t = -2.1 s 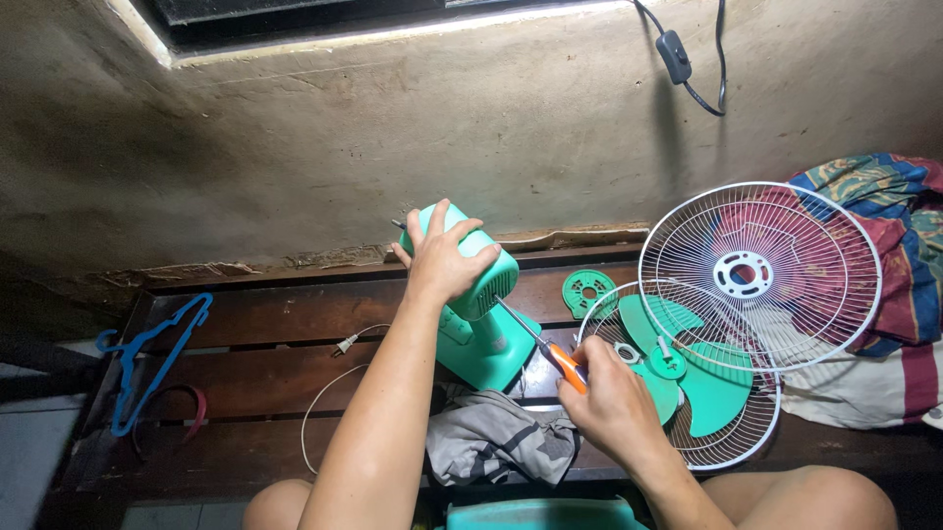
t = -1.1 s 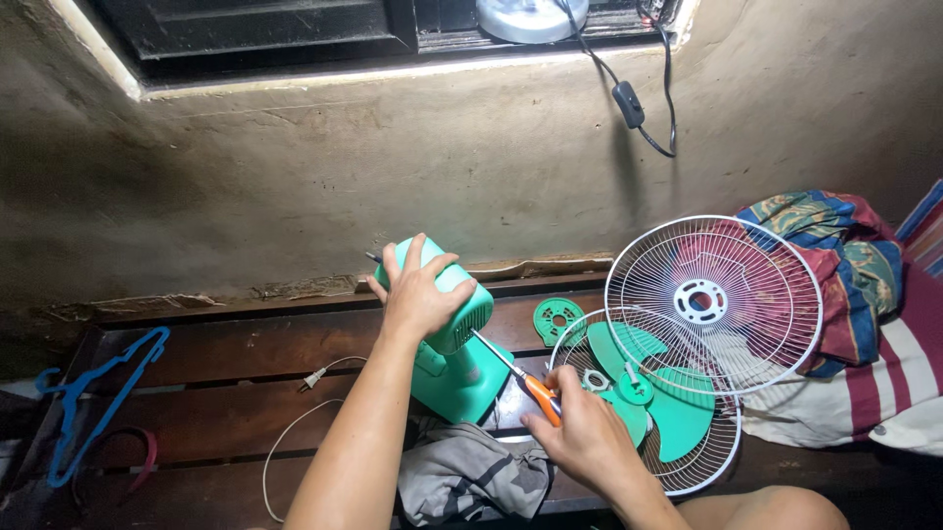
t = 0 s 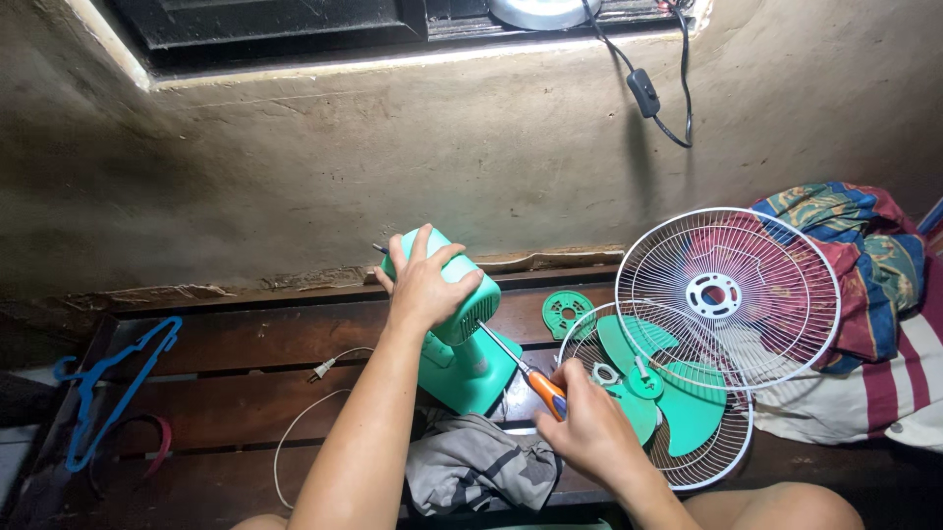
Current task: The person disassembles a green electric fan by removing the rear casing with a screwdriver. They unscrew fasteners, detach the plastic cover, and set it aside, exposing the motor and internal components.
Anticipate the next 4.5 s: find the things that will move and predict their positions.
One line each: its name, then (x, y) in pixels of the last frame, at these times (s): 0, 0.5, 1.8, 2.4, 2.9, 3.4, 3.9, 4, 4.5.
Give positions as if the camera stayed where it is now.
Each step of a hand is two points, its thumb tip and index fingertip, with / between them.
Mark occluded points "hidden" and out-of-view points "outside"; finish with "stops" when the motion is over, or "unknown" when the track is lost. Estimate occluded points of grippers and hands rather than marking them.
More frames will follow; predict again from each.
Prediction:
right hand: (539, 405)/(560, 383) (536, 394)/(550, 383) (543, 389)/(550, 381) (545, 379)/(547, 384) stops

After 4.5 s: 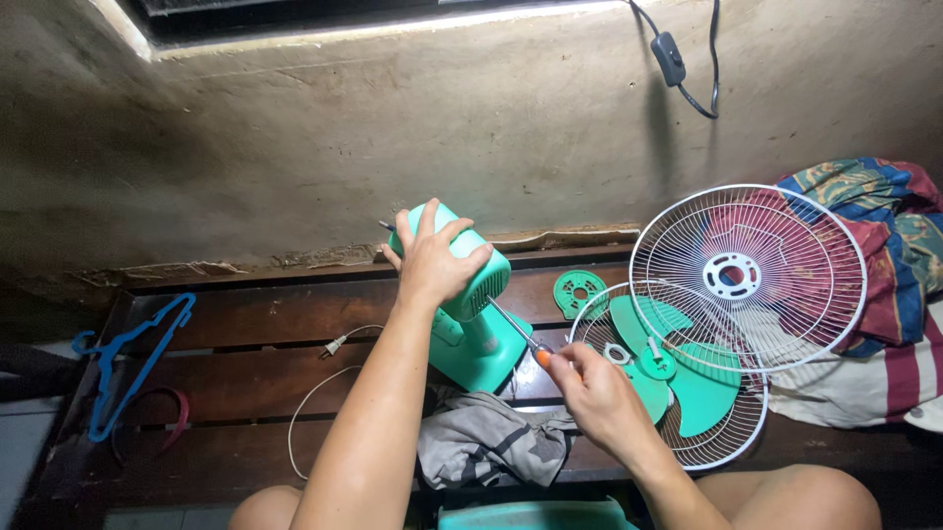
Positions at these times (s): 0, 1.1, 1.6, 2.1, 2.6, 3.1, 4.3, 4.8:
orange-handled screwdriver: (539, 352) (542, 353) (541, 351) (557, 362) (562, 366) (550, 352) (546, 348) (549, 356)
left hand: (490, 257)/(471, 228) (487, 259)/(469, 229) (487, 257)/(467, 228) (499, 263)/(472, 229) (508, 269)/(498, 251) (497, 289)/(488, 249) (460, 241)/(415, 206) (445, 221)/(415, 221)
right hand: (549, 364)/(559, 369) (551, 375)/(571, 364) (554, 366)/(562, 362) (567, 375)/(571, 374) (576, 379)/(575, 376) (563, 382)/(573, 363) (560, 377)/(570, 353) (559, 395)/(574, 358)

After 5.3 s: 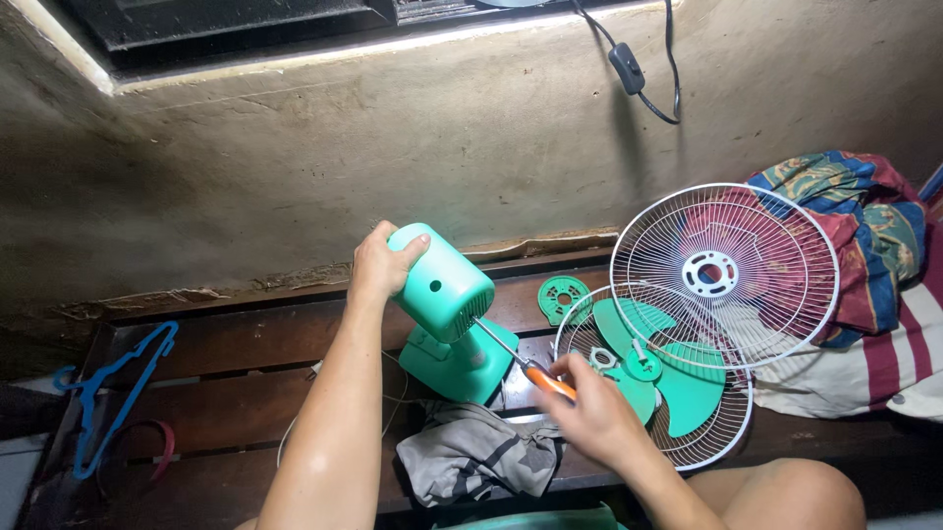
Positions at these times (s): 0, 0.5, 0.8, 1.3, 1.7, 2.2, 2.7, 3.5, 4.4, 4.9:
orange-handled screwdriver: (532, 371) (532, 371) (538, 371) (547, 383) (569, 408) (579, 411) (555, 347) (559, 394) (579, 352) (589, 416)
green plastic motor cover: (441, 283) (440, 283) (439, 283) (456, 293) (463, 302) (474, 304) (480, 312) (507, 324) (523, 338) (538, 373)
left hand: (428, 239)/(402, 244) (428, 240)/(402, 243) (426, 240)/(400, 244) (449, 253)/(424, 243) (461, 265)/(432, 245) (467, 275)/(438, 255) (467, 290)/(422, 273) (481, 337)/(468, 332) (481, 336)/(482, 340) (522, 383)/(519, 381)
right hand: (542, 390)/(555, 376) (543, 382)/(543, 387) (544, 393)/(559, 383) (552, 400)/(554, 399) (572, 429)/(577, 419) (584, 430)/(589, 425) (533, 362)/(534, 335) (549, 362)/(538, 357) (555, 365)/(570, 321) (586, 375)/(574, 374)

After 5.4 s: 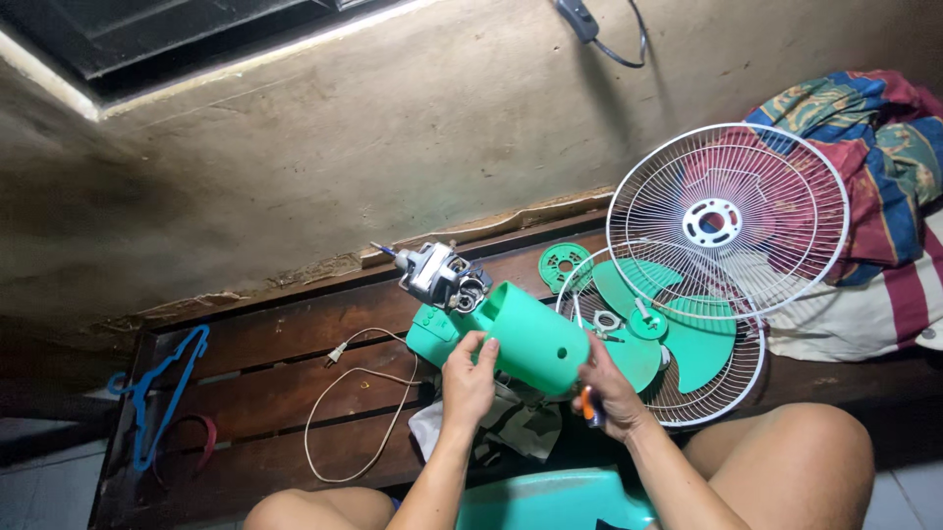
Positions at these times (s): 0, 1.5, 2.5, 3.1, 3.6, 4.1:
orange-handled screwdriver: (588, 395) (588, 388) (610, 403) (591, 398) (589, 357) (603, 418)
green plastic motor cover: (530, 340) (537, 333) (550, 368) (529, 376) (546, 390) (536, 387)
left hand: (495, 341)/(497, 342) (526, 361)/(525, 337) (567, 427)/(583, 401) (568, 435)/(570, 401) (578, 471)/(582, 436) (502, 379)/(517, 369)
right hand: (586, 360)/(575, 331) (583, 359)/(577, 330) (603, 353)/(579, 343) (587, 368)/(567, 347) (591, 371)/(570, 337) (600, 368)/(568, 349)

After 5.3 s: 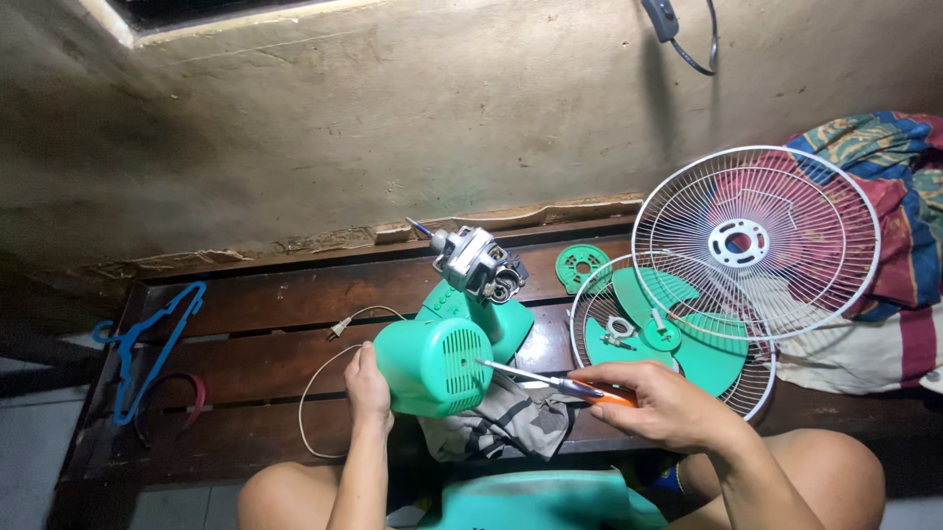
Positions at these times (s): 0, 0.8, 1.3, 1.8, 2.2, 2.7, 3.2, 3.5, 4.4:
left hand: (366, 342)/(390, 347) (363, 339)/(385, 346) (374, 334)/(387, 347) (382, 331)/(393, 347) stops
right hand: (595, 412)/(569, 378) (586, 401)/(583, 406) (579, 411)/(590, 388) (582, 405)/(595, 399) (581, 405)/(595, 397) (583, 410)/(597, 389) (586, 417)/(596, 387) (585, 414)/(595, 388) (569, 410)/(579, 397)

